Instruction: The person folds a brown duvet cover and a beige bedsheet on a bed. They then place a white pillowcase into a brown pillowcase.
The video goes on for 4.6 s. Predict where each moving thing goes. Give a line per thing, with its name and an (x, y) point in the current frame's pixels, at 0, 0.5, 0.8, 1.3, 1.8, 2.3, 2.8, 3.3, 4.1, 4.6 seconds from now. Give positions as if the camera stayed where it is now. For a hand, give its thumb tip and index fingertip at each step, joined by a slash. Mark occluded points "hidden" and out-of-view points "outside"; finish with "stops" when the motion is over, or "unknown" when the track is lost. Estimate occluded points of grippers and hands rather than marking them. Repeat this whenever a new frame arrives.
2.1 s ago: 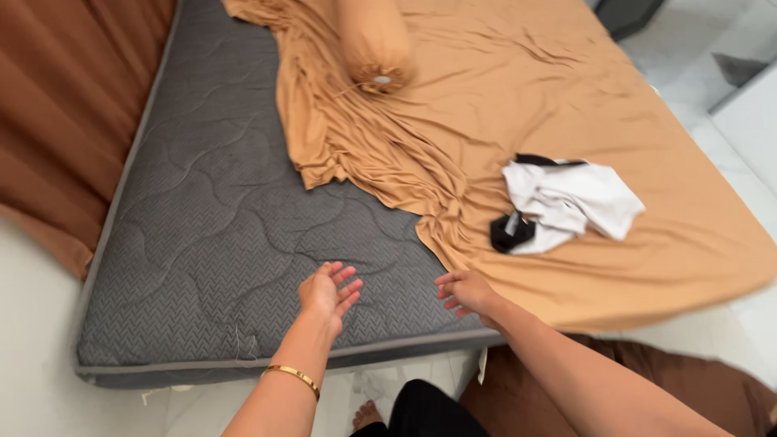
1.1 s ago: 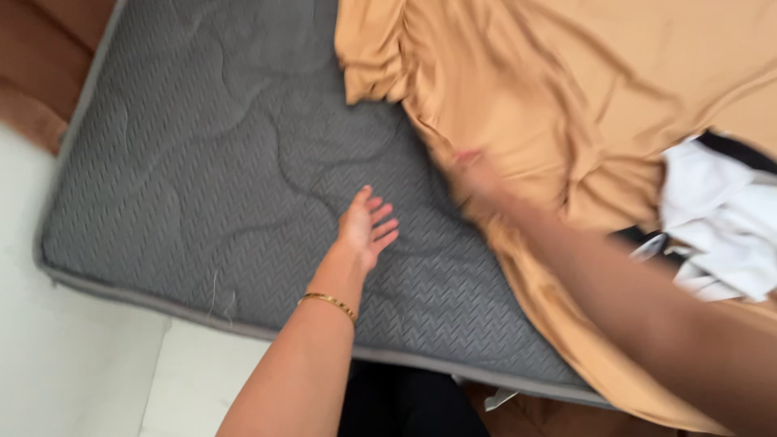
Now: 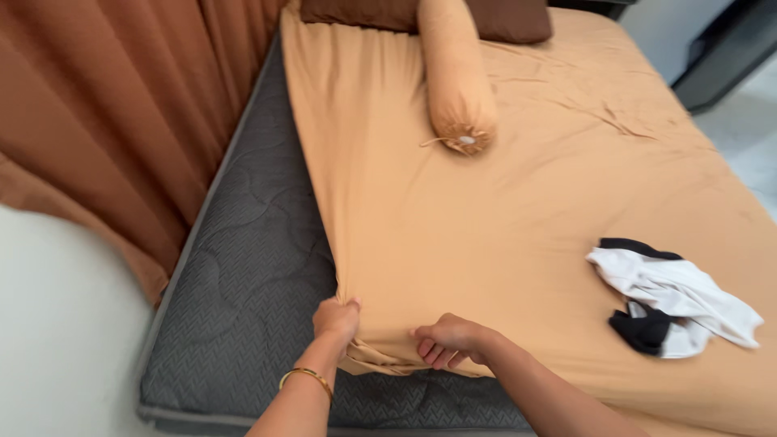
beige bolster pillow: (455, 70) (455, 70) (455, 70) (455, 70) (468, 84) (456, 104) (476, 109) (427, 110) (317, 159) (317, 159)
left hand: (355, 298)/(349, 303) (336, 307)/(320, 308) (414, 193)/(413, 196) (450, 141)/(450, 145) (424, 151)/(425, 162) (415, 160)/(395, 187) (467, 162)/(451, 172) (406, 133)/(381, 124) (321, 307)/(291, 298) (416, 277)/(404, 282)
right hand: (409, 327)/(424, 353) (456, 269)/(452, 281) (468, 207)/(459, 214) (469, 133)/(468, 123) (471, 138)/(464, 138) (447, 198)/(446, 202) (480, 175)/(466, 189) (422, 188)/(416, 191) (378, 286)/(376, 285) (455, 264)/(443, 247)

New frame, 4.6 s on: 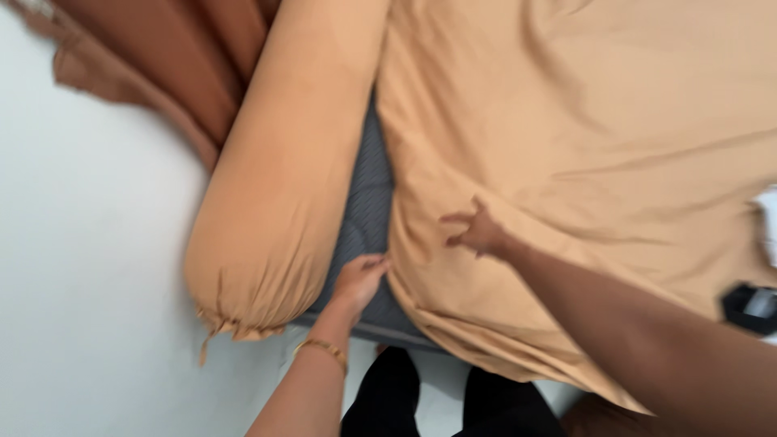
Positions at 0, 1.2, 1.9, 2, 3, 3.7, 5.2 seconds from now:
beige bedsheet: (583, 146) (623, 167) (677, 60) (669, 31) (761, 198) (645, 153) (648, 236)
left hand: (387, 261)/(379, 257) (469, 105)/(476, 120) (503, 60)/(505, 71) (510, 51)/(505, 56) (557, 144)/(560, 153) (501, 250)/(495, 277) (528, 230)/(506, 210)
right hand: (448, 245)/(444, 218) (482, 163)/(480, 150) (462, 13)/(477, 28) (456, 15)/(457, 23) (577, 318)/(554, 288) (607, 165)/(605, 156) (632, 338)/(632, 317)

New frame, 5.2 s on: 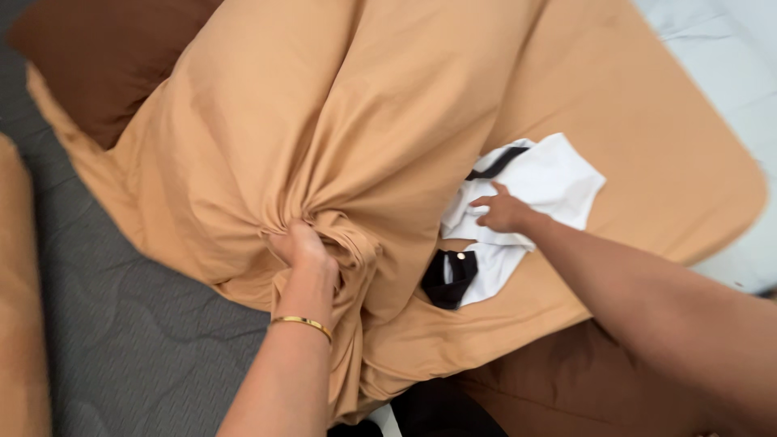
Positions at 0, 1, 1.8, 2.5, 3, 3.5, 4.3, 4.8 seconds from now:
beige bedsheet: (401, 146) (410, 122) (426, 76) (429, 98) (439, 91) (402, 105) (450, 103) (429, 89)
white garment with black trim: (520, 212) (501, 208) (717, 333) (511, 318) stops
left hand: (300, 220)/(276, 214) (336, 187)/(344, 193) (393, 141)/(378, 134) (378, 98)/(402, 95) (456, 192)/(387, 138) (417, 207)/(425, 214) (340, 225)/(311, 189) (470, 86)/(476, 85)
right hand: (479, 223)/(470, 205) (479, 242)/(500, 227) outside (477, 227)/(398, 217) (687, 151)/(677, 124) (558, 215)/(524, 223) (440, 132)/(431, 122) (455, 201)/(447, 197)

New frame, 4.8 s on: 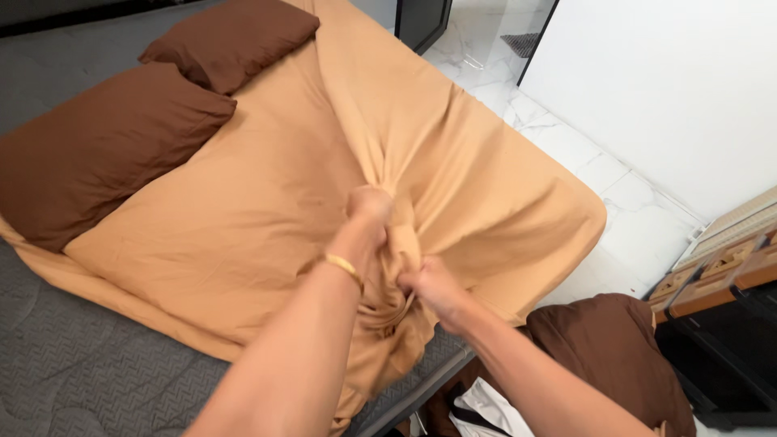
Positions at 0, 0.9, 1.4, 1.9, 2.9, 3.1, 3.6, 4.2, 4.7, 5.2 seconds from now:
beige bedsheet: (364, 194) (364, 199) (346, 196) (363, 166) (364, 207) (362, 211) (354, 238) (362, 230) (360, 243) (348, 265)
left hand: (397, 190)/(403, 191) (410, 266)/(416, 268) (367, 259)/(371, 271) (395, 166)/(399, 178) (391, 229)/(397, 233) (383, 251)/(390, 253) (334, 322)/(348, 321) (261, 273)/(277, 273) (353, 244)/(364, 241) (307, 296)/(325, 284)
right hand: (397, 280)/(390, 278) (419, 209)/(425, 207) (409, 219)/(425, 205) (386, 239)/(388, 231) (387, 194)/(393, 192) (382, 212)/(390, 209) (355, 259)/(364, 260) (343, 203)/(338, 200) (334, 305)/(325, 298) (376, 241)/(368, 244)

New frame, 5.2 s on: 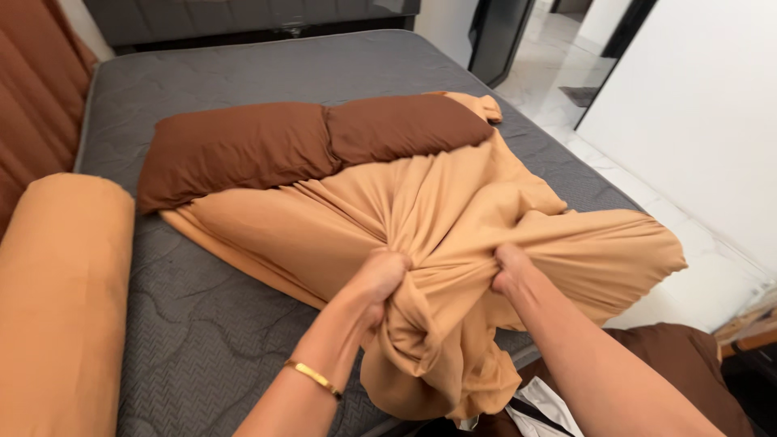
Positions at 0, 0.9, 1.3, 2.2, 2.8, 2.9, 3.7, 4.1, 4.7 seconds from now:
beige bedsheet: (437, 243) (388, 256) (328, 309) (376, 229) (348, 229) (325, 265) (322, 234) (331, 242) (368, 245)
brown pillow: (407, 127) (407, 127) (407, 127) (407, 127) (407, 127) (407, 127) (407, 127) (413, 81) outside
left hand: (409, 263)/(417, 258) (331, 239)/(335, 233) (272, 285)/(274, 239) (367, 174)/(377, 173) (304, 202)/(298, 191) (257, 252)/(246, 239) (311, 209)/(293, 218) (333, 220)/(322, 226) (445, 139)/(395, 102)
right hand: (462, 223)/(448, 230) (394, 189)/(397, 211) (311, 152)/(300, 151) (392, 271)/(390, 225) (395, 234)/(383, 217) (408, 213)/(398, 208) (444, 214)/(457, 230) (437, 178)/(435, 186) (500, 17)/(493, 22)

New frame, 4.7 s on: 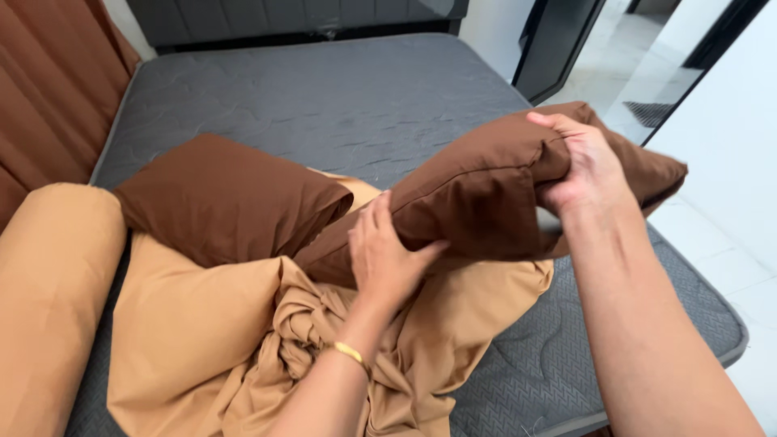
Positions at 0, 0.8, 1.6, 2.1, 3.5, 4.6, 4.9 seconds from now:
brown pillow: (486, 194) (413, 296) (368, 272) (367, 277) (386, 307) (315, 348) (305, 366)
left hand: (442, 250)/(388, 194) (360, 220)/(296, 191) (282, 188)/(272, 177) (325, 190)/(262, 132) (326, 195)/(332, 207) (395, 222)/(361, 183) (419, 228)/(400, 215)
right hand: (534, 114)/(526, 115) (389, 246)/(365, 233) (359, 195)/(332, 154) (334, 152)/(313, 134) (314, 259)/(330, 247) (411, 173)/(419, 177) (431, 152)/(432, 150)

